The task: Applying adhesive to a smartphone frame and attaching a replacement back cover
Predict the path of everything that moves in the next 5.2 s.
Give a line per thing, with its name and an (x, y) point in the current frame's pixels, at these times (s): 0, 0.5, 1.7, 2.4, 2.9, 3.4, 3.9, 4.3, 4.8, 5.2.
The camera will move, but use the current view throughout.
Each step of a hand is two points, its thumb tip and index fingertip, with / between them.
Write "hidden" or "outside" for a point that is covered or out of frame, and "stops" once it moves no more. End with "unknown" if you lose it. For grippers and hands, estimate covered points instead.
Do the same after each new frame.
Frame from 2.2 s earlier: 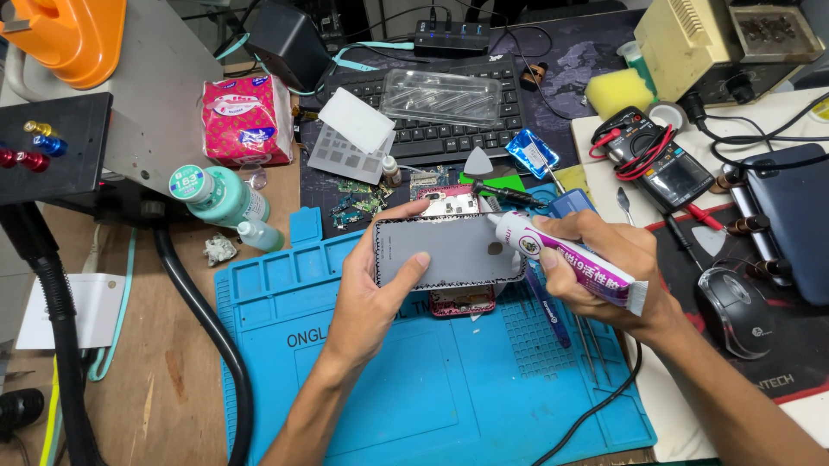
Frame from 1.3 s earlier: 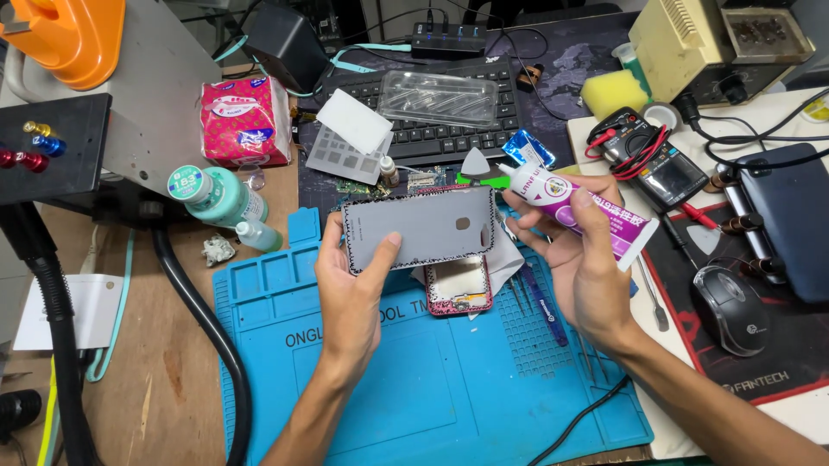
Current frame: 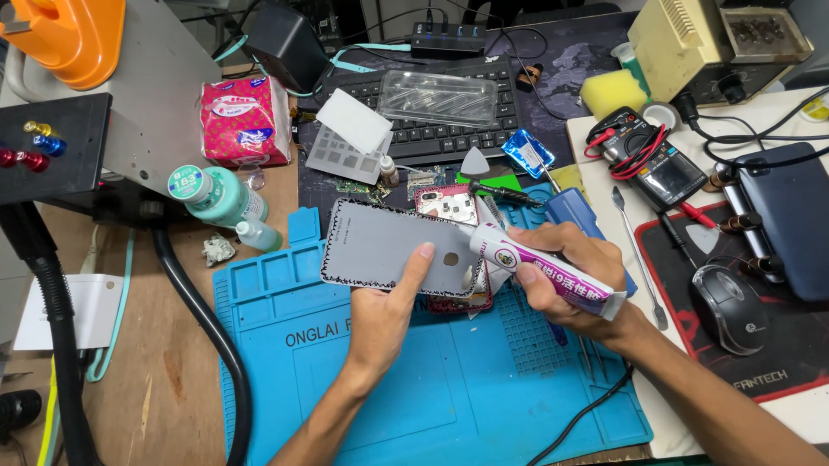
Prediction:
left hand: (430, 253)/(433, 245) (430, 254)/(431, 238) (426, 252)/(425, 232) (426, 252)/(426, 234) (421, 251)/(419, 231) (417, 247)/(414, 226) (418, 248)/(413, 226) (425, 249)/(422, 229) (416, 247)/(410, 223) (413, 248)/(406, 225)

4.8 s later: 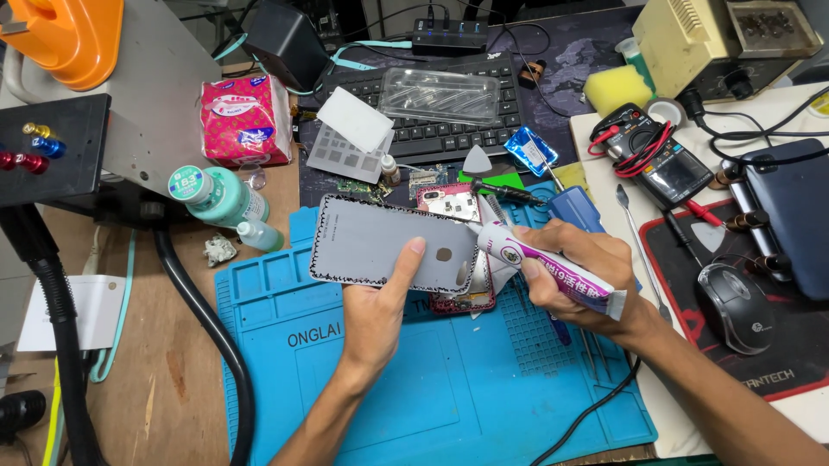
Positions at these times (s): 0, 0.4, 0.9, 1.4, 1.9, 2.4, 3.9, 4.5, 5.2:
grey phone back cover: (391, 245) (389, 242) (387, 240) (385, 241) (384, 240) (342, 233) (345, 287) stops
purple and white adhesive tube: (551, 268) (554, 265) (555, 265) (555, 266) (555, 266) (566, 234) (385, 248) (264, 263) (305, 278)
red open smartphone: (456, 249) (456, 249) (456, 249) (456, 249) (456, 249) (456, 249) (456, 249) (454, 256) (415, 278)
left hand: (417, 247)/(411, 223) (415, 248)/(407, 225) (411, 246)/(402, 223) (410, 245)/(400, 221) (406, 246)/(397, 221) (379, 231)/(354, 209) (390, 250)/(399, 219) (285, 248)/(291, 237) (330, 264)/(336, 256)
right hand: (529, 249)/(527, 245) (533, 246)/(530, 242) (536, 248)/(533, 243) (534, 248)/(530, 245) (535, 250)/(531, 247) (539, 250)/(546, 194) (493, 240)/(489, 220) (469, 250)/(462, 233) (467, 251)/(438, 224)

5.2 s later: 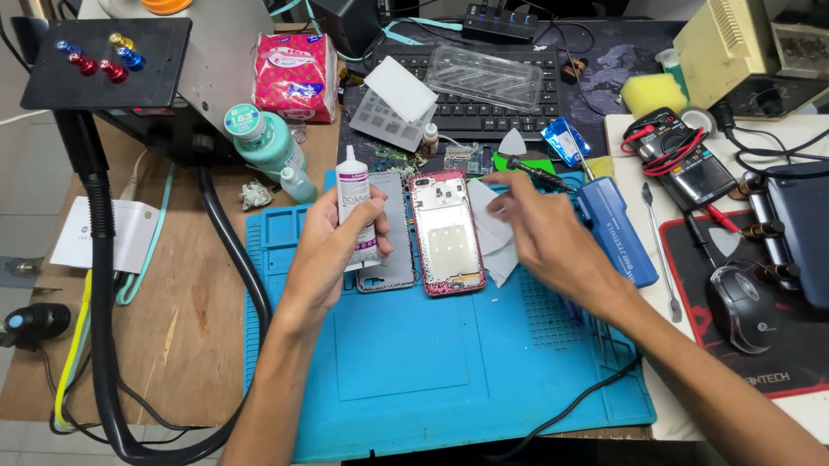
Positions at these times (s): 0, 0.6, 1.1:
purple and white adhesive tube: (356, 212) (369, 214) (421, 202)
white wiping cloth: (494, 232) (507, 270) (515, 269)
left hand: (384, 200)/(386, 197) (397, 205)/(398, 201) (448, 210)/(451, 203)
right hand: (508, 210)/(483, 183) (541, 284)/(532, 295) (519, 207)/(507, 196)

